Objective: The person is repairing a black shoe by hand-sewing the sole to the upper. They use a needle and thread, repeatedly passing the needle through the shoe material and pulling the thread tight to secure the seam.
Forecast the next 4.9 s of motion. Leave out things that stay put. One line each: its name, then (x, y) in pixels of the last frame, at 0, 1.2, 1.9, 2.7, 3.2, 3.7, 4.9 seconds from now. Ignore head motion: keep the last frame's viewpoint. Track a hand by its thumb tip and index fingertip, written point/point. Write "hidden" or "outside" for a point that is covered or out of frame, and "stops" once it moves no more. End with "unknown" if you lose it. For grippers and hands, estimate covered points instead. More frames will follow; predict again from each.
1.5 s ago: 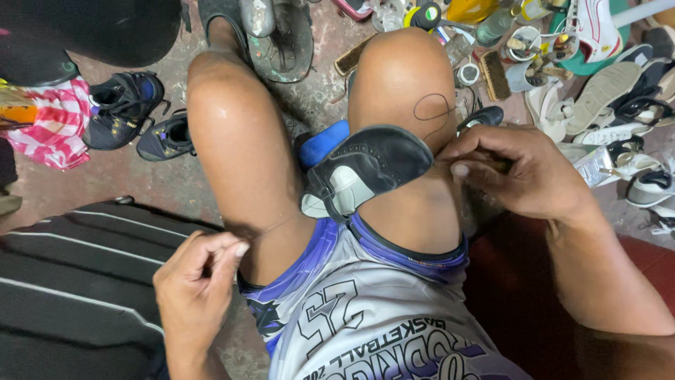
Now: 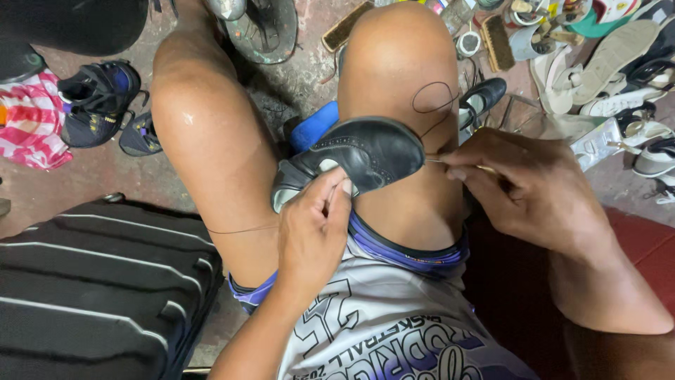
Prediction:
black leather strap shoe: (353, 160) (350, 164) (357, 159) (351, 162) (353, 146) (388, 128) (346, 151)
sewing awl with yellowish handle: (469, 165) hidden (433, 166) (482, 151) (482, 180) (436, 164) (601, 88)
black sewing thread: (435, 103) (434, 113) (418, 109) (412, 110) (414, 106) (415, 101) (418, 199)
left hand: (346, 189)/(348, 176) (358, 187)/(372, 190) (349, 191)/(361, 185) (341, 204)/(335, 186) (443, 183)/(450, 162) (388, 165)/(383, 121) (449, 206)/(460, 112)
right hand: (463, 174)/(452, 161) (449, 191)/(443, 187) (433, 174)/(458, 166) (473, 156)/(529, 151) (451, 198)/(512, 176) (397, 174)/(410, 157) (578, 99)/(590, 90)

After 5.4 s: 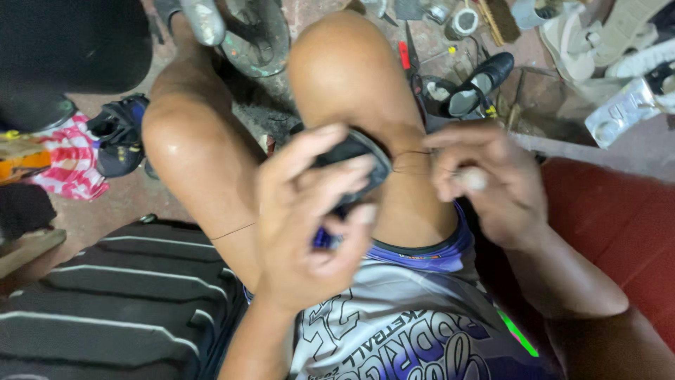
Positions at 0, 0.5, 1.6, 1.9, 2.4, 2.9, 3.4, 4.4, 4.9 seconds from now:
black leather strap shoe: (343, 164) (334, 181) (335, 161) (333, 163) (334, 157) (319, 153) (322, 180) (319, 172) (318, 178)
sewing awl with yellowish handle: (469, 179) (425, 162) (431, 160) (426, 161) (434, 148) (363, 184) (404, 175) (397, 180) (402, 175)
black sewing thread: (411, 155) hidden (400, 154) (401, 157) (403, 149) (227, 230) (233, 215) stops
left hand: (352, 207)/(339, 160) (272, 237)/(253, 273) (321, 193)/(310, 208) (314, 191)/(303, 212) (312, 199)/(296, 211) (327, 193)/(316, 213) (89, 295)/(56, 284) (322, 226)/(312, 206) (223, 246)/(207, 232)
right hand: (461, 175)/(438, 139) (381, 179)/(384, 134) (393, 199)/(392, 103) (396, 198)/(401, 110) (424, 148)/(421, 160) (328, 157)/(362, 164) (359, 154)/(386, 158) (347, 166)/(380, 163) (348, 162)/(379, 159)

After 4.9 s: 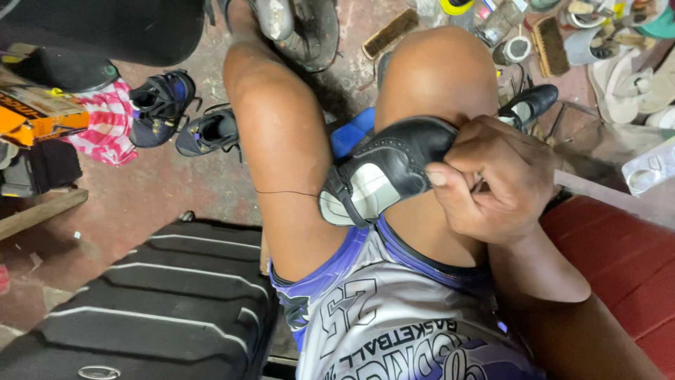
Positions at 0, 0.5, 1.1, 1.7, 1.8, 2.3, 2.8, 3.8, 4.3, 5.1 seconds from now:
black leather strap shoe: (386, 169) (397, 162) (383, 146) (384, 162) (386, 159) (383, 157) (382, 151) (365, 144) (374, 157) (375, 151)
sewing awl with yellowish handle: (478, 179) (543, 136) (480, 177) (477, 201) (455, 200) (472, 207) (454, 179) (485, 184) (500, 186) (517, 179)
black sewing thread: (287, 193) (287, 193) (478, 110) (472, 125) (472, 125) (472, 125) (472, 125) (472, 125) (472, 125) (245, 193)
left hand: (268, 221)/(256, 204) (154, 228)/(140, 211) (390, 156)/(372, 103) (378, 173)/(373, 119) (379, 174)/(376, 119) (387, 177)/(376, 121) (410, 180)/(388, 125) (426, 172)/(407, 113) (316, 190)/(298, 138) (303, 220)/(306, 213)
right hand: (425, 157)/(454, 160) (539, 126)/(528, 133) (453, 174)/(456, 181) (477, 188)/(458, 169) (447, 199)/(433, 177) (444, 195)/(425, 169) (472, 192)/(451, 165) (442, 172)/(442, 165) (469, 180)/(466, 170) (490, 181)/(476, 164)

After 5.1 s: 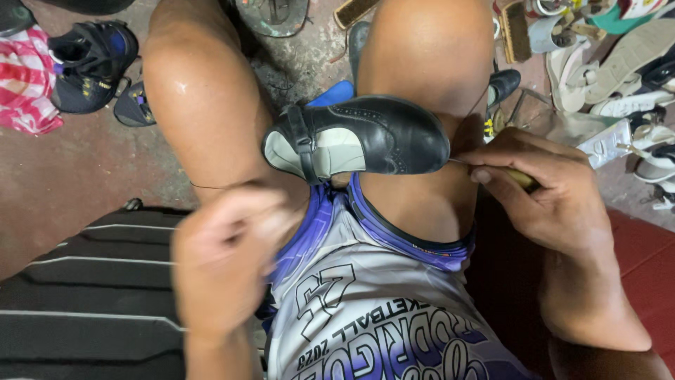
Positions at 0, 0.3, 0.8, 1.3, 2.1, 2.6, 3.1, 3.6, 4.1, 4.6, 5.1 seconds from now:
black leather strap shoe: (356, 139) (357, 133) (358, 133) (357, 128) (363, 138) (361, 133) (366, 137) (363, 137) (365, 142) (382, 140) (378, 132)
sewing awl with yellowish handle: (504, 173) (472, 170) (438, 157) (438, 165) (438, 175) (440, 174) (442, 173) (447, 167) (474, 177) (502, 188) (468, 194)
black sewing thread: (209, 187) (238, 187) (454, 119) (462, 110) (455, 126) (458, 125) (475, 124) (448, 128) (433, 170) (456, 128) (445, 187)
left hand: (279, 216)/(282, 208) (354, 159)/(359, 157) (361, 161)/(367, 171) (362, 157)/(356, 175) (358, 170)/(370, 168) (355, 167)/(363, 173) (353, 172)/(366, 165) (352, 166)/(355, 155) (344, 170)/(343, 152) (469, 192)/(471, 180) (424, 181)/(419, 166)
right hand: (476, 173)/(463, 156) (472, 176)/(463, 161) (458, 175)/(449, 166) (442, 168)/(445, 166) (461, 194)/(448, 182) (444, 179)/(446, 176) (466, 181)/(455, 164) (433, 178)/(483, 175) (474, 172)/(530, 172) (459, 209)/(509, 195) (427, 198)/(439, 190)

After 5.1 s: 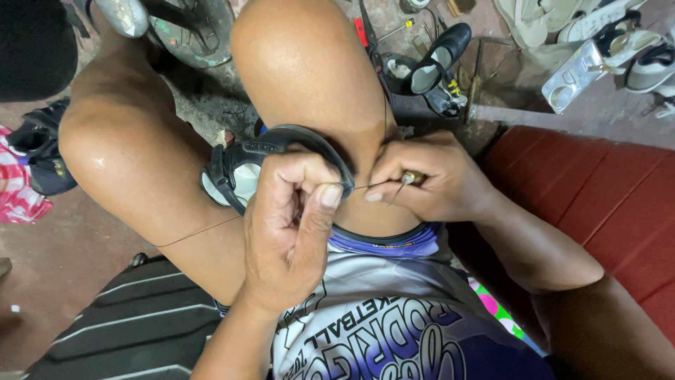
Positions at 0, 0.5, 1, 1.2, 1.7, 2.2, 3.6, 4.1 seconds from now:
black leather strap shoe: (272, 158) (260, 182) (261, 186) (251, 186) (260, 196) (300, 174) (267, 168) (261, 168)
sewing awl with yellowish handle: (409, 179) (481, 164) hidden hidden hidden hidden (398, 182) (357, 172)
black sewing thread: (374, 184) (190, 241) (403, 194) (399, 192) (175, 270) (197, 247) (344, 177) (333, 173)
left hand: (336, 191)/(328, 177) (385, 215)/(375, 160) (409, 228)/(367, 146) (405, 226)/(357, 139) (388, 223)/(363, 171) (303, 204)/(288, 211) (244, 184)/(244, 195) (227, 206)/(213, 241)
right hand: (370, 194)/(380, 183) (431, 184)/(439, 179) (499, 37)/(495, 33) (519, 51)/(512, 36) (432, 151)/(419, 132) (367, 140)/(381, 142) (366, 226)/(350, 103) (303, 202)/(329, 158)

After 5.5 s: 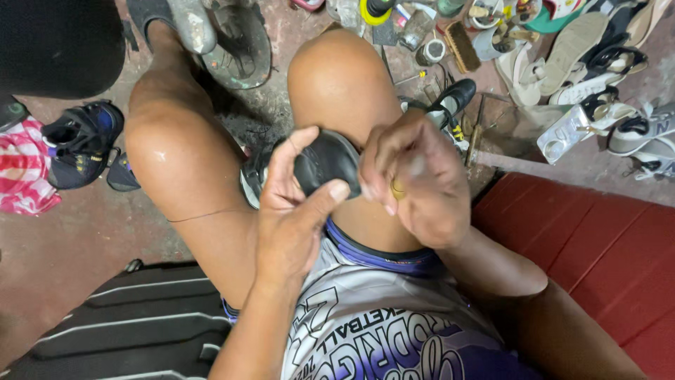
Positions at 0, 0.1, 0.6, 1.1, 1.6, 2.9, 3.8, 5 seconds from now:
black leather strap shoe: (311, 167) (316, 166) (323, 168) (317, 162) (323, 161) (324, 163) stops
sewing awl with yellowish handle: (401, 182) (430, 161) (403, 204) (415, 206) (401, 190) (449, 187) (449, 183) hidden
black sewing thread: (211, 214) (388, 163) (422, 158) (420, 157) (418, 156) (421, 156) (207, 216) (214, 216)
left hand: (342, 192)/(314, 136) (333, 189)/(310, 127) (320, 192)/(307, 133) (337, 192)/(315, 133) (362, 194)/(338, 144) (143, 252)/(142, 253) (296, 196)/(304, 194) (336, 183)/(331, 201)
right hand: (410, 159)/(389, 170) (457, 138)/(420, 140) (396, 202)/(380, 182) (395, 201)/(376, 181) (421, 201)/(394, 176) (422, 185)/(422, 178) (426, 183)/(415, 166) (406, 184)/(410, 182)

